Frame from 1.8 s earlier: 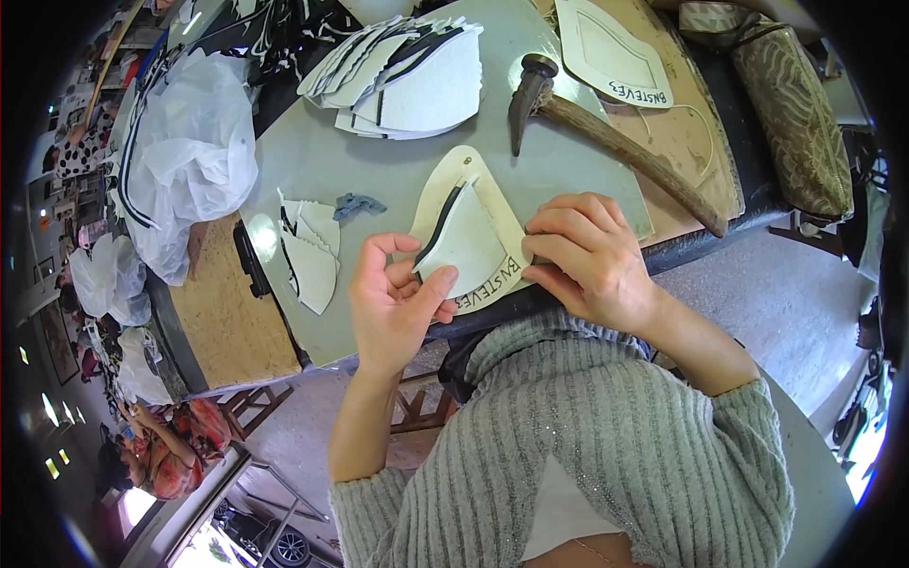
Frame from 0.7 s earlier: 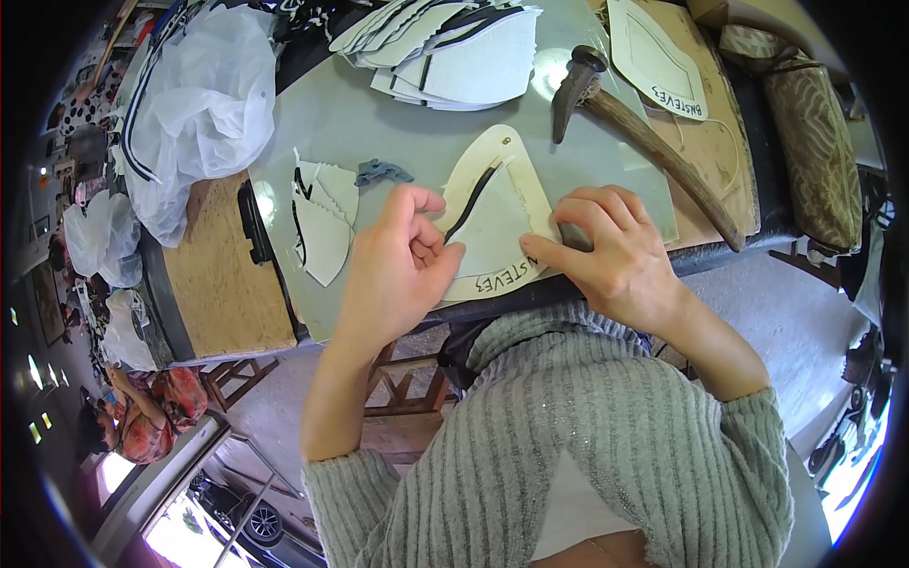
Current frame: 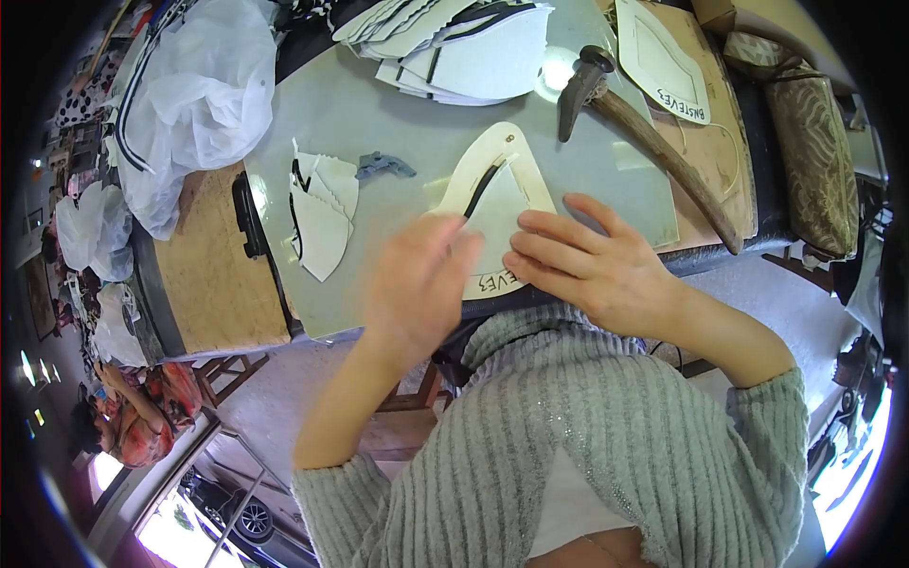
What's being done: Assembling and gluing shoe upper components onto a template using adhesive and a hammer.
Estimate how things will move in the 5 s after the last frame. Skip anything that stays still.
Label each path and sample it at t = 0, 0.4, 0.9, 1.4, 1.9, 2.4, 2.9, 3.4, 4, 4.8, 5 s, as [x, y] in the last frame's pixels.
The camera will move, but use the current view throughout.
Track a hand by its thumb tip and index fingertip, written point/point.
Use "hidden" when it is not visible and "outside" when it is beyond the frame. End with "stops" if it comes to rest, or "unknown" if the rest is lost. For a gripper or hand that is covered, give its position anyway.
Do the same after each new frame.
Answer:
cream shoe template labelled BNSTEVE3: [497, 217] [497, 210] [503, 206] [509, 204] [509, 205] [513, 205] [514, 210] [507, 210] [506, 212] [516, 221] [516, 221]
white shoe upper piece with black trim: [493, 220] [495, 215] [504, 221] [509, 223] [518, 216] [528, 218] [529, 223] [519, 223] [518, 222] [526, 216] [492, 218]
wooden-handled hammer: [645, 135] [645, 135] [645, 135] [645, 135] [645, 135] [671, 134] [609, 173] [611, 167] [601, 166] [666, 152] [643, 133]
left hand: [456, 262]/[457, 234] [491, 291]/[499, 255] [488, 210]/[481, 182] [490, 204]/[485, 185] [496, 229]/[493, 188] [503, 228]/[499, 187] [499, 224]/[501, 193] [497, 221]/[492, 192] [487, 227]/[490, 196] [498, 195]/[496, 190] [463, 199]/[448, 188]
right hand: [562, 280]/[529, 261] [569, 210]/[513, 185] [564, 204]/[522, 185] [559, 202]/[523, 182] [603, 178]/[555, 139] [627, 148]/[621, 120] [556, 183]/[581, 157] [563, 184]/[576, 154] [550, 179]/[577, 155] [643, 151]/[644, 109] [630, 129]/[632, 83]

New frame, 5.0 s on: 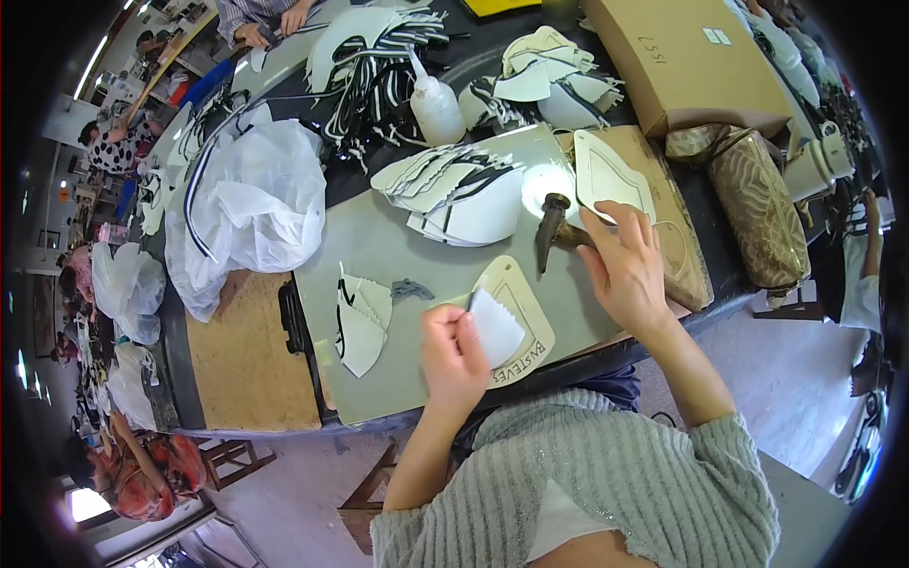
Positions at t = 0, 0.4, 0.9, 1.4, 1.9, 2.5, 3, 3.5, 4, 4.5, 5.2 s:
white shoe upper piece with black trim: [491, 327] [474, 319] [456, 319] [456, 319] [464, 321] [468, 318] [470, 348] stops
translucent glue squeeze bottle: [436, 109] [436, 109] [365, 159] [504, 188] [664, 201] [628, 264] [671, 260] [679, 237] [679, 237] stops
stack of white black-trimmed shoe pieces: [423, 176] [423, 176] [423, 176] [423, 176] [423, 176] [423, 176] [423, 176] [410, 174] [380, 195] [373, 191] [402, 210]
left hand: [470, 314]/[459, 306] [466, 309]/[444, 277] [434, 236]/[308, 178] [507, 293]/[440, 210] [456, 300]/[443, 296] [473, 326]/[447, 299] [427, 238]/[394, 213] [438, 195]/[403, 153] [419, 211]/[374, 176] [405, 213]/[367, 178] [417, 231]/[384, 190]
right hand: [590, 247]/[587, 213] [440, 126]/[454, 68] [389, 206]/[340, 119] [540, 253]/[479, 181] [703, 272]/[643, 171] [670, 294]/[586, 246] [701, 281]/[625, 228] [709, 260]/[634, 210] [706, 259]/[636, 210] [705, 258]/[633, 208] [710, 253]/[650, 203]

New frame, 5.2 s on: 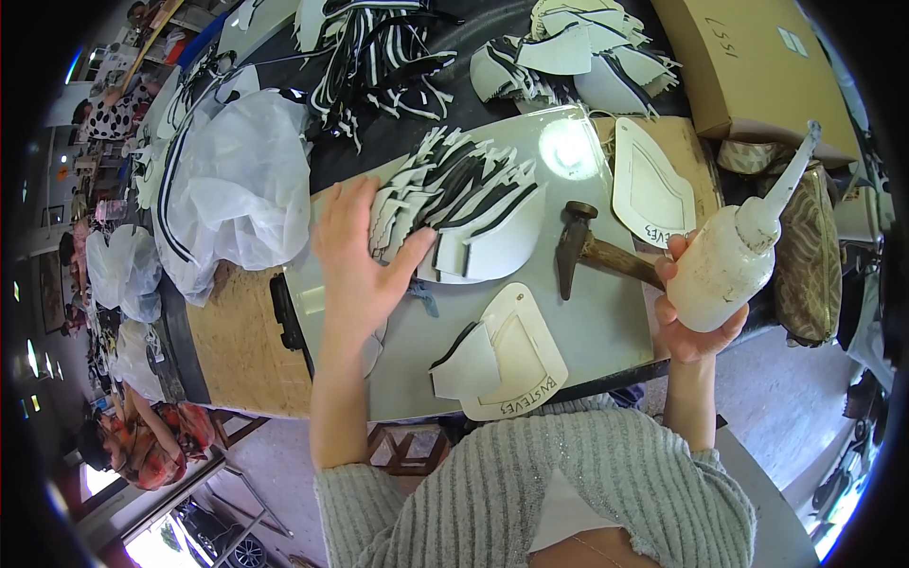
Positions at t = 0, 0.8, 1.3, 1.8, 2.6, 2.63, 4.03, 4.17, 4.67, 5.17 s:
translucent glue squeeze bottle: [723, 266] [799, 237] [803, 220] [758, 253] [734, 189] [750, 189] [708, 184] [705, 195] [728, 222] [719, 253]
stack of white black-trimmed shoe pieces: [398, 210] [379, 201] stops
white shoe upper piece with black trim: [500, 236] [492, 239] [477, 258] [470, 261] [480, 268] [481, 265] [515, 285] [514, 288] [512, 278] [510, 266]
left hand: [417, 233]/[376, 185] [488, 282]/[474, 262] [478, 294]/[476, 275] [464, 301]/[457, 265] [474, 296]/[475, 273] [476, 296]/[475, 274] [509, 309]/[502, 273] [509, 307]/[501, 270] [511, 303]/[511, 289] [505, 302]/[507, 285]
right hand: [750, 313]/[695, 229] [809, 303]/[853, 236] [843, 303]/[858, 213] [807, 294]/[807, 220] [800, 196]/[782, 152] [806, 195]/[794, 148] [766, 189]/[742, 143] [762, 201]/[740, 151] [784, 246]/[770, 181] [784, 284]/[776, 207]

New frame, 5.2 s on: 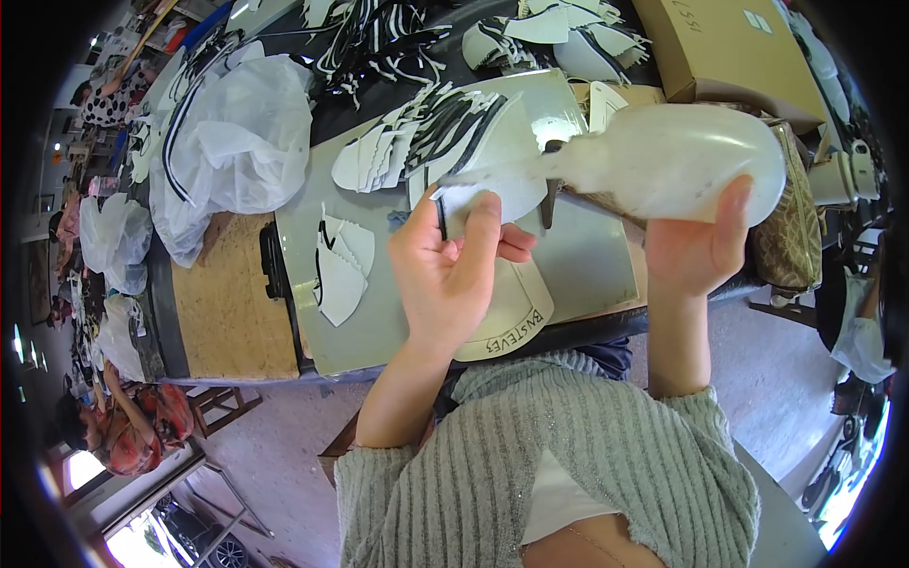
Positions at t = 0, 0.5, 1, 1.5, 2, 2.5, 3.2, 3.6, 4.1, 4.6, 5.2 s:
white shoe upper piece with black trim: [462, 301] [462, 301] [462, 301] [462, 301] [462, 301] [462, 301] [466, 239] [474, 209] [486, 221] [482, 209] [479, 211]
translucent glue squeeze bottle: [685, 162] [710, 179] [744, 151] [775, 200] [779, 217] [756, 196] [634, 230] [672, 166] [691, 181] [668, 212] [688, 208]
white shoe upper piece with black trim: [494, 170] [497, 194] [528, 227] [528, 52] [537, 34] stops
left hand: [490, 201]/[492, 191] [493, 221]/[496, 194] [515, 250]/[516, 220] [518, 47]/[517, 39] [482, 19]/outside [431, 291]/[409, 263] [477, 263]/[468, 240] [467, 229]/[464, 207] [477, 244]/[479, 217] [477, 239]/[487, 233] [481, 231]/[491, 235]
right hand: [749, 177]/[730, 120] [767, 208]/[764, 147] [790, 174]/[778, 140] [802, 229]/[792, 187] [806, 240]/[795, 200] [789, 218]/[777, 178] [673, 203]/[606, 173] [722, 175]/[683, 141] [741, 201]/[728, 156] [724, 235]/[711, 173] [734, 245]/[738, 180]

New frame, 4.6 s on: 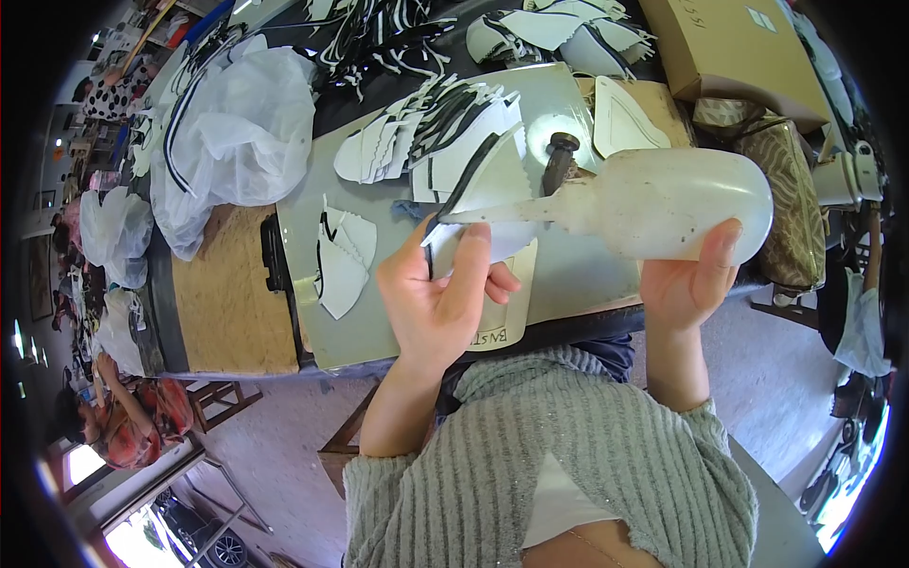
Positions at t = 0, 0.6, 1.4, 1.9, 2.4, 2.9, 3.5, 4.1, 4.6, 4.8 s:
white shoe upper piece with black trim: [486, 199] [483, 200] [496, 205] [506, 197] [538, 35] stops
translucent glue squeeze bottle: [673, 204] [693, 201] [707, 209] [731, 216] [773, 219] [792, 229] [757, 173] [749, 166] [657, 136] [609, 118]
rubber-banded bundle of white shoe pieces: hidden hidden hidden hidden hidden hidden [379, 145] [366, 145] [422, 108] [467, 114]
left hand: [480, 228]/[490, 223] [484, 220]/[494, 224] [488, 225]/[496, 218] [497, 217]/[507, 216] [530, 34]/[524, 28] [388, 4]/outside [383, 187]/[347, 132] [383, 184]/[336, 121] [437, 141]/[401, 92] [479, 140]/[454, 91]
right hand: [730, 228]/[716, 166] [739, 238]/[743, 174] [744, 260]/[782, 190] [780, 253]/[775, 190] [800, 245]/[788, 209] [814, 264]/[808, 217] [793, 207]/[774, 159] [790, 199]/[771, 148] [652, 136]/[598, 116] [610, 116]/[544, 101]

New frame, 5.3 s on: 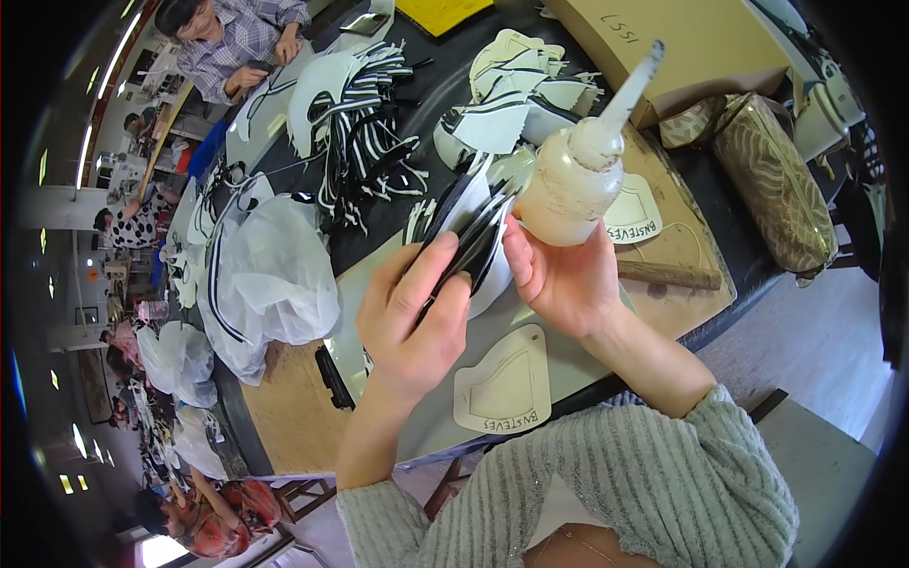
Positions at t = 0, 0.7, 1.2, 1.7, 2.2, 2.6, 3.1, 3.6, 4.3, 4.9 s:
translucent glue squeeze bottle: [572, 185] [597, 181] [619, 178] [605, 192] [597, 199] [604, 199] [610, 185] [600, 189] [578, 193] [639, 151]
rubber-banded bundle of white shoe pieces: [466, 230] [469, 233] [499, 218] [488, 235] [495, 234] [491, 235] [479, 225] [502, 214] [492, 226] [500, 232]
few white shoe pieces with black trim: hidden hidden hidden hidden hidden hidden [486, 340] [474, 295] [401, 276] [479, 141]
left hand: [457, 279]/[463, 274] [448, 243]/[429, 238] [417, 258]/[418, 275] [483, 254]/[452, 210] [477, 243]/[458, 218] [483, 268]/[476, 273] [451, 323]/[442, 335] [477, 226]/[459, 248] [355, 238]/[371, 251] [358, 253]/[345, 250]
right hand: [589, 186]/[524, 200] [610, 182]/[548, 195] [632, 179]/[567, 180] [612, 189]/[549, 200] [604, 195]/[541, 209] [603, 198]/[548, 210] [615, 182]/[556, 191] [606, 185]/[542, 202] [601, 190]/[531, 199] [683, 164]/[633, 140]

